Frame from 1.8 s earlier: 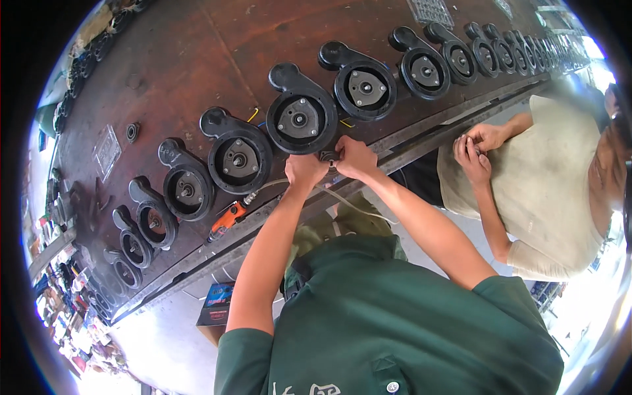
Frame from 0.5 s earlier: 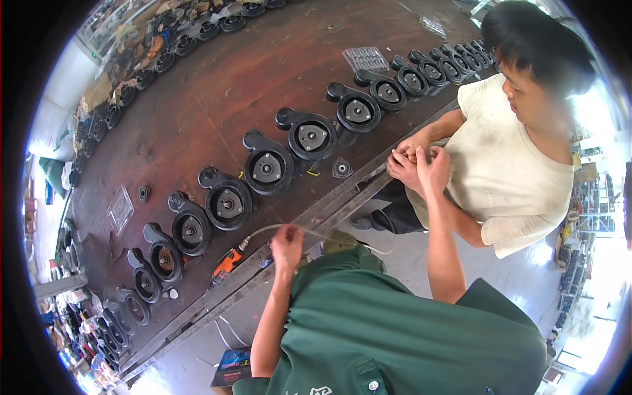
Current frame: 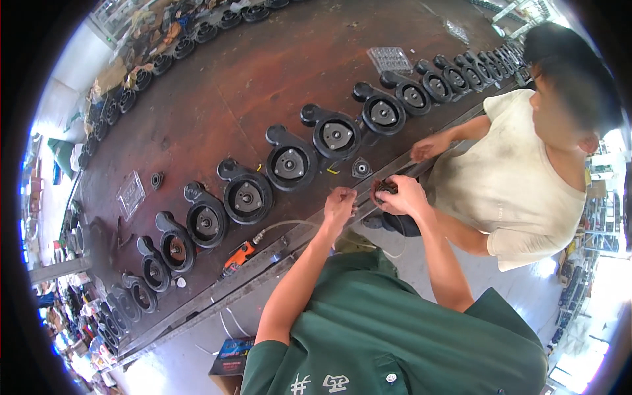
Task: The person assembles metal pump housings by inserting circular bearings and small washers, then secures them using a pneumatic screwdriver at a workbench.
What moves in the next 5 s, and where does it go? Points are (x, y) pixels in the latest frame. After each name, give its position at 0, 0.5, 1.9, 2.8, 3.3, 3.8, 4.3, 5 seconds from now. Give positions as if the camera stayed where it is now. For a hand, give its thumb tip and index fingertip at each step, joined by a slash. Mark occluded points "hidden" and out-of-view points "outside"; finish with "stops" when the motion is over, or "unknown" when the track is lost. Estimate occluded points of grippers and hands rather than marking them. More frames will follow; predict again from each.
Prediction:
orange pneumatic tool: (240, 257) (240, 257) (265, 279) (272, 279) (318, 223) (329, 208) stops
triangular metal bearing plate: (384, 190) (275, 256) (227, 301) (235, 297) (249, 275) (301, 223) stops
left hand: (354, 191)/(353, 193) (255, 240)/(282, 231) (208, 301)/(218, 287) (215, 294)/(228, 284) (235, 266)/(249, 260) (290, 210)/(298, 220) (288, 224)/(285, 229) (296, 223)/(292, 234)
right hand: (380, 196)/(388, 185) (282, 273)/(271, 232) (293, 275)/(274, 254) (301, 277)/(285, 255) (340, 231)/(338, 207) (312, 231)/(310, 214) (302, 219)/(306, 217) (302, 219)/(308, 215)

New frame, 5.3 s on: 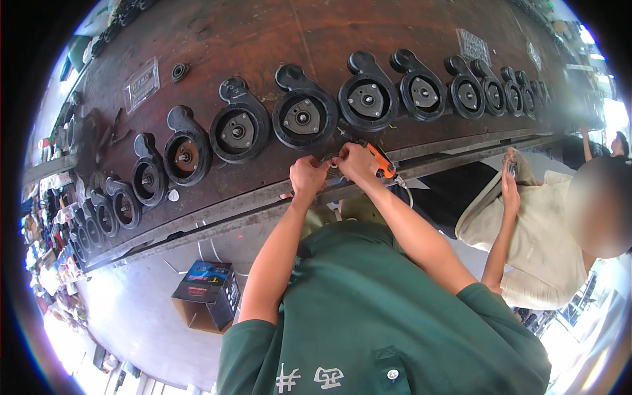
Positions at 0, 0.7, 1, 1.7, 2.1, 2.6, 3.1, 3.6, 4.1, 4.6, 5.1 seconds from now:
orange pneumatic tool: (380, 161) (380, 161) (380, 161) (380, 161) (380, 161) (380, 161) (380, 161) (380, 161) (380, 161) (374, 166) (413, 174)
triangular metal bearing plate: (333, 163) (332, 165) (332, 164) (333, 166) (333, 164) (365, 176) (331, 234) (360, 201) (433, 136) stops
left hand: (327, 163)/(318, 171) (330, 170)/(319, 173) (330, 169)/(318, 172) (327, 169)/(321, 171) (291, 183)/(288, 184) (278, 204)/(279, 205) (276, 226)/(309, 227) (327, 213)/(338, 213) (345, 171)/(345, 158) (338, 174)/(335, 168) (365, 201)/(358, 196)
right hand: (336, 161)/(343, 159) (338, 168)/(346, 166) (337, 168)/(345, 164) (338, 167)/(344, 165) (336, 179)/(347, 156) (364, 191)/(378, 165) (350, 251)/(363, 213) (366, 223)/(379, 176) (412, 145)/(433, 138) (360, 175)/(352, 178) (395, 166)/(390, 151)

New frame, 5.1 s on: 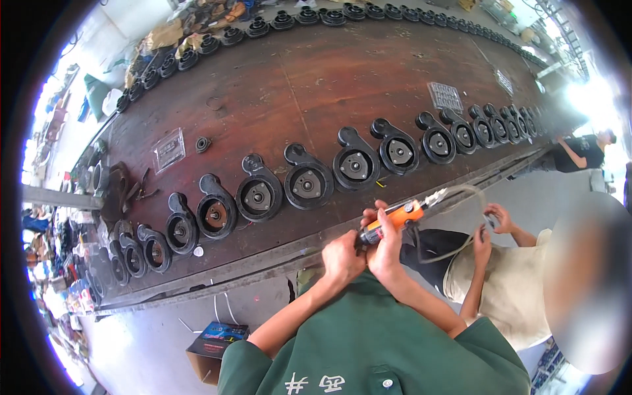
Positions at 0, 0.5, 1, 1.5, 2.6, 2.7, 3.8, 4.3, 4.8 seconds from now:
orange pneumatic tool: (398, 218) (448, 178) (413, 138) (399, 138) (391, 122) (392, 123) (375, 121) (400, 141) (398, 144)
left hand: (363, 247)/(357, 244) (346, 179)/(345, 159) (349, 182)/(347, 156) (350, 180)/(346, 161) stops
right hand: (381, 214)/(377, 203) (415, 171)/(425, 140) (379, 142)/(380, 124) (369, 144)/(371, 131) (364, 128)/(366, 118) (364, 128)/(366, 119) (351, 129)/(350, 120) (370, 147)/(372, 136) (369, 152)/(371, 141)

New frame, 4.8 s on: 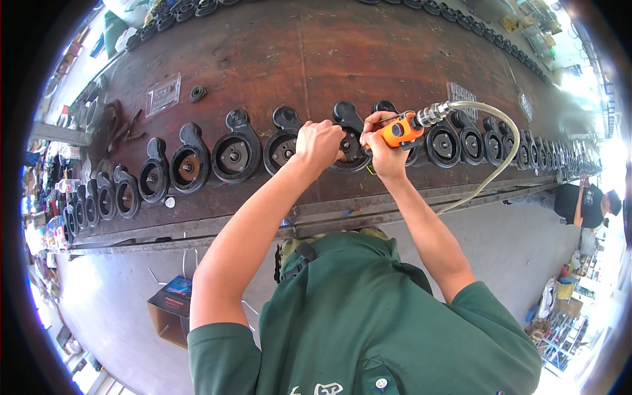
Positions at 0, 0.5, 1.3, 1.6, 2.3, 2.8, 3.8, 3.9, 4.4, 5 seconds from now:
orange pneumatic tool: (401, 130) (388, 131) (380, 112) (378, 109) (362, 112) (361, 109) (393, 101) (390, 103) (383, 98) (401, 131)
left hand: (341, 158)/(339, 140) (338, 155)/(338, 140) (344, 154)/(341, 161) (343, 154)/(338, 158) (343, 153)/(335, 153) (343, 152)/(333, 154) (341, 153)/(335, 154) (341, 153)/(335, 153) (339, 152)/(334, 153) (340, 151)/(338, 157)
right hand: (366, 132)/(372, 121) (357, 138)/(360, 125) (347, 117)/(347, 100) (346, 117)/(346, 102) (332, 123)/(333, 112) (330, 122)/(332, 111) (364, 105)/(365, 93) (358, 109)/(360, 98) (355, 106)/(357, 95) (367, 135)/(369, 120)

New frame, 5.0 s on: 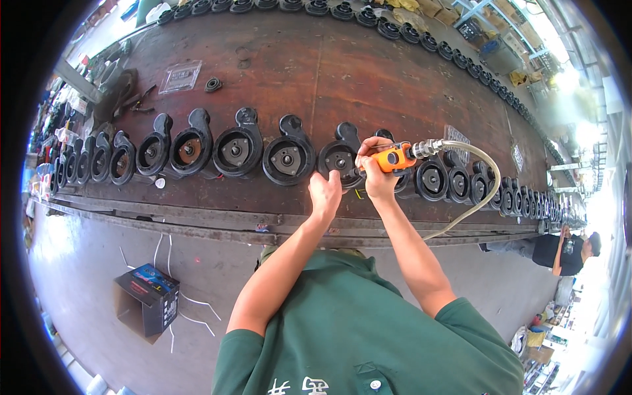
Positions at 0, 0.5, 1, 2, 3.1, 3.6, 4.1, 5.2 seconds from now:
orange pneumatic tool: (395, 157) (378, 159) (367, 170) (462, 174) (441, 148) (435, 141) (437, 143) (431, 139)
black pump housing: (342, 163) (340, 164) (329, 162) (385, 169) stops
left hand: (333, 169)/(330, 176) (331, 172)/(324, 171) (324, 170)/(321, 175) (380, 183)/(383, 160) (376, 181)/(369, 169) stops
right hand: (363, 157)/(367, 143) (349, 160)/(353, 150) (345, 164)/(348, 156) (440, 162)/(449, 151) (417, 142)/(423, 132) (411, 137)/(417, 129) (414, 137)/(419, 130) (408, 136)/(413, 129)

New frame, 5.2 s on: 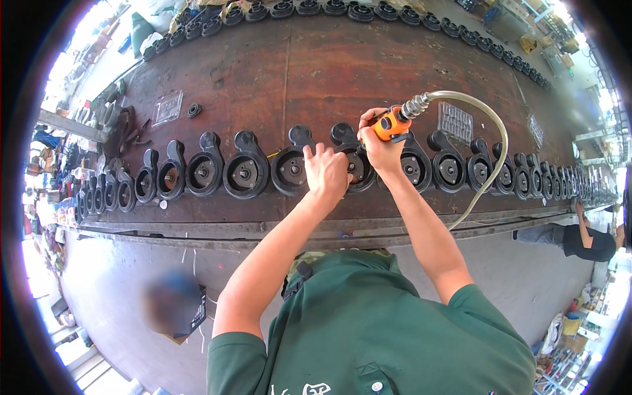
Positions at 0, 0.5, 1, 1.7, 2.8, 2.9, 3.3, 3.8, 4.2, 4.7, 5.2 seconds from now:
orange pneumatic tool: (391, 123) (378, 120) (378, 117) (391, 120) (404, 146) (404, 146) (399, 147) (396, 142) (395, 144) (408, 126) (399, 125)
left hand: (348, 179)/(339, 167) (348, 177)/(338, 167) (347, 176)/(337, 167) (348, 176)/(338, 166) (348, 175)/(337, 166) (348, 176)/(337, 166) (349, 175)/(338, 166) (347, 173)/(339, 165) (349, 175)/(340, 167) (351, 193)/(333, 187) (350, 177)/(340, 169)
right hand: (361, 126)/(365, 117) (353, 126)/(353, 116) (354, 124)/(355, 112) (361, 125)/(363, 116) (372, 149)/(377, 139) (372, 149)/(376, 140) (367, 153)/(372, 144) (365, 149)/(366, 136) (364, 150)/(365, 138) (377, 127)/(381, 114) (368, 128)/(371, 117)

